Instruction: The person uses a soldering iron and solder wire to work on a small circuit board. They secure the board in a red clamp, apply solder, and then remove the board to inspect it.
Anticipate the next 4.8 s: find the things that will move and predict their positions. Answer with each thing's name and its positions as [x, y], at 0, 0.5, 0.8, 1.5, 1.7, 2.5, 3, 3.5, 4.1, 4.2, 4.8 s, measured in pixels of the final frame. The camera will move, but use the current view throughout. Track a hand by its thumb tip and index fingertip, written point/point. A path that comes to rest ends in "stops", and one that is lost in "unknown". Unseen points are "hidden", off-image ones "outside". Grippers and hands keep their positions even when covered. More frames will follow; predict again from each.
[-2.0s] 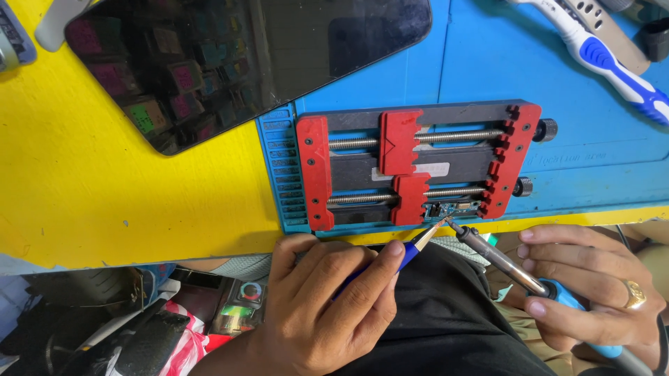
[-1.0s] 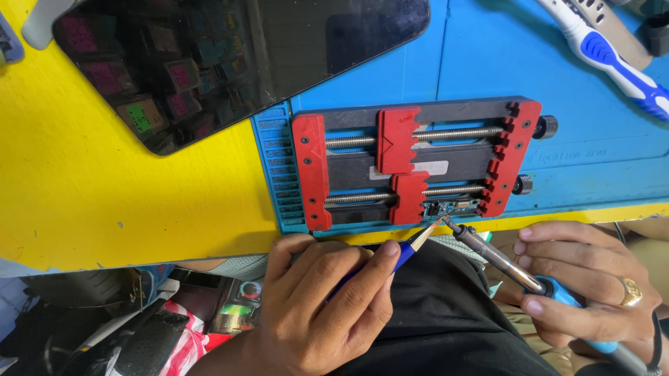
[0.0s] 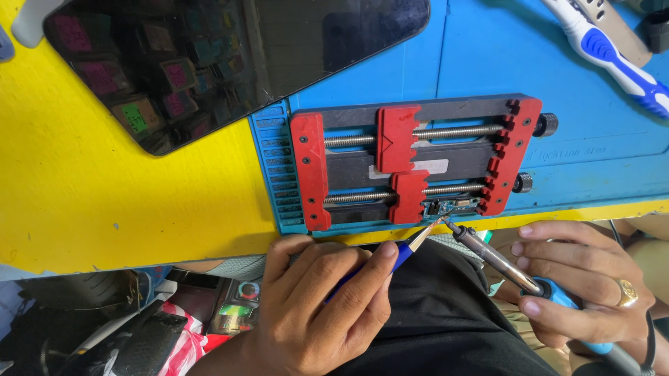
blue-handled soldering iron: [541, 289] [538, 289] [536, 288] [557, 302] [552, 295] [540, 289] stops
right hand: [546, 325]/[525, 301] [542, 324]/[523, 301] [548, 331]/[521, 300] [571, 338]/[549, 316] [555, 323]/[539, 307] [546, 328]/[523, 301] [547, 332]/[524, 298] [544, 331]/[520, 298] [543, 324]/[519, 300] [538, 317]/[519, 300] [549, 331]/[523, 298]

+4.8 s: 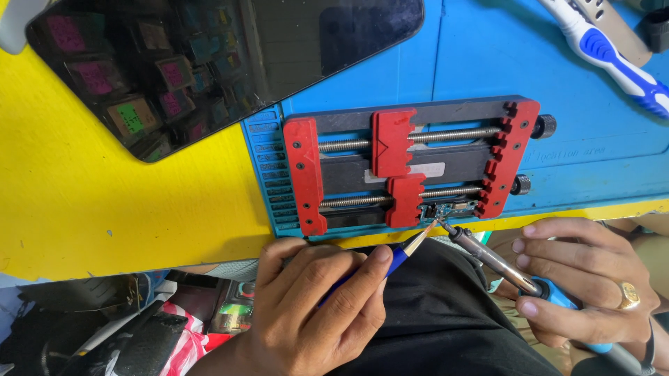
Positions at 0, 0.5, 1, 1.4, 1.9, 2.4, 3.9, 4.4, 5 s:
blue-handled soldering iron: [538, 289] [536, 289] [571, 304] [548, 293] [541, 289] [560, 296] [572, 294] [546, 290] [576, 295]
left hand: [376, 263]/[389, 254] [374, 265]/[386, 255] [372, 279]/[391, 265] [376, 265]/[388, 254] [375, 264]/[390, 254] [367, 275]/[390, 262] [377, 277]/[389, 262] [375, 270]/[384, 255] [373, 278]/[386, 262]
right hand: [548, 333]/[522, 299] [547, 333]/[520, 302] [580, 331]/[565, 319] [551, 318]/[538, 307] [547, 322]/[527, 301] [582, 321]/[555, 310] [593, 318]/[568, 309] [555, 316]/[537, 303] [610, 327]/[575, 313]

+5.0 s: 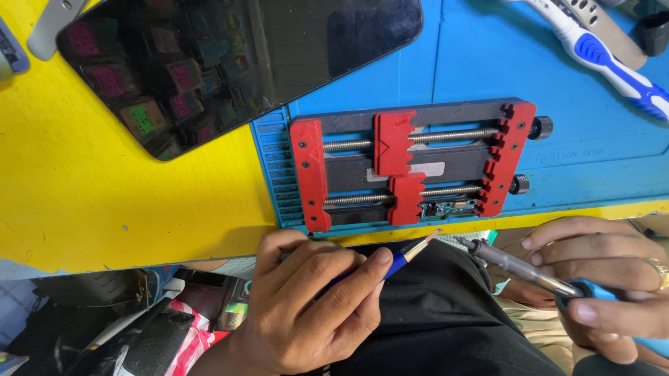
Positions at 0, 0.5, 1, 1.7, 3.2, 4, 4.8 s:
blue-handled soldering iron: [578, 292] [551, 288] [556, 288] [563, 286] [657, 306] outside hidden
blue solder wick dispenser: [345, 278] [345, 273] [344, 272] [355, 286] outside stops
small circuit board: [448, 208] [448, 208] [448, 208] hidden hidden hidden [468, 331]
left hand: [375, 272]/[388, 256] [375, 265]/[386, 251] [374, 260]/[385, 250] [375, 295]/[385, 278] [390, 243]/[398, 227] [391, 183]/[399, 151] outside/[496, 331]
right hand: [612, 324]/[578, 310] [555, 306]/[544, 302] [553, 303]/[549, 300] [558, 311]/[553, 294] outside outside unknown

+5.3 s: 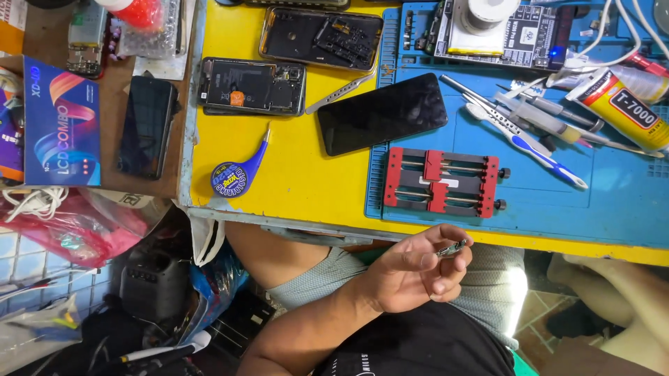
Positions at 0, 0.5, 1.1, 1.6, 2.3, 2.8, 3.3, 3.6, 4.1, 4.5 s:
small circuit board: [451, 250] [448, 244] [431, 239] [453, 238] [460, 208] [458, 213] [460, 224] [465, 225] stops
left hand: [432, 258]/[464, 243] [431, 255]/[462, 236] [417, 251]/[447, 230] [442, 246]/[470, 229] [446, 215]/[449, 192] [444, 214]/[445, 201] [447, 222]/[447, 209] [450, 224]/[450, 211] stops

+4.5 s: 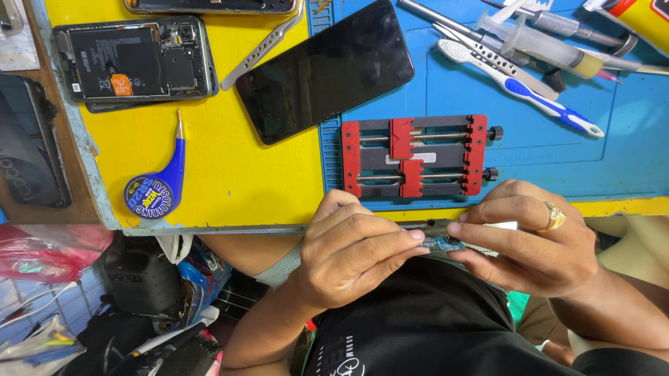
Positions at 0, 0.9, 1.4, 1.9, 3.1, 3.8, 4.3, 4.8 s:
small circuit board: [441, 244] [441, 234] [391, 213] [417, 152] [321, 152] [341, 152] [388, 118] [439, 23]
red and black circuit board clamp: [414, 158] [414, 158] [414, 158] [414, 158] [518, 117] outside outside outside
blue and white toothbrush: [520, 89] [520, 89] [520, 89] [568, 60] [577, 109] hidden hidden outside
left hand: [424, 246]/[419, 235] [421, 254]/[411, 240] [401, 223]/[402, 198] [423, 173]/[421, 129] [333, 167]/[321, 140] [350, 171]/[334, 143] [390, 136]/[387, 98] [432, 61]/[438, 15]
right hand: [453, 253]/[451, 228] [459, 241]/[464, 237] [525, 178]/[519, 178] [573, 87]/[569, 55] [526, 181]/[568, 73] unknown

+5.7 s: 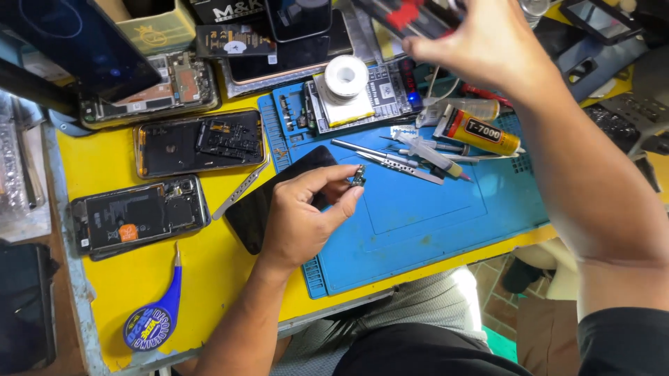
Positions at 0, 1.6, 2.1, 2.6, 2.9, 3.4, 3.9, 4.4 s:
small circuit board: [358, 176] [358, 178] [367, 184] [363, 182] [363, 181] [389, 214] [384, 269] [362, 211]
blue and white toothbrush: hidden hidden [540, 28] [483, 78] [455, 104] stops
gray phone battery: [389, 40] [389, 40] [389, 40] [381, 40] [385, 35] [374, 32] [197, 144] [210, 150]
left hand: [359, 192]/[358, 170] [359, 190]/[360, 173] [363, 195]/[368, 175] [361, 194]/[363, 174] [360, 192]/[362, 175] [380, 229]/[393, 208] [368, 275]/[391, 268] [354, 228]/[357, 209]

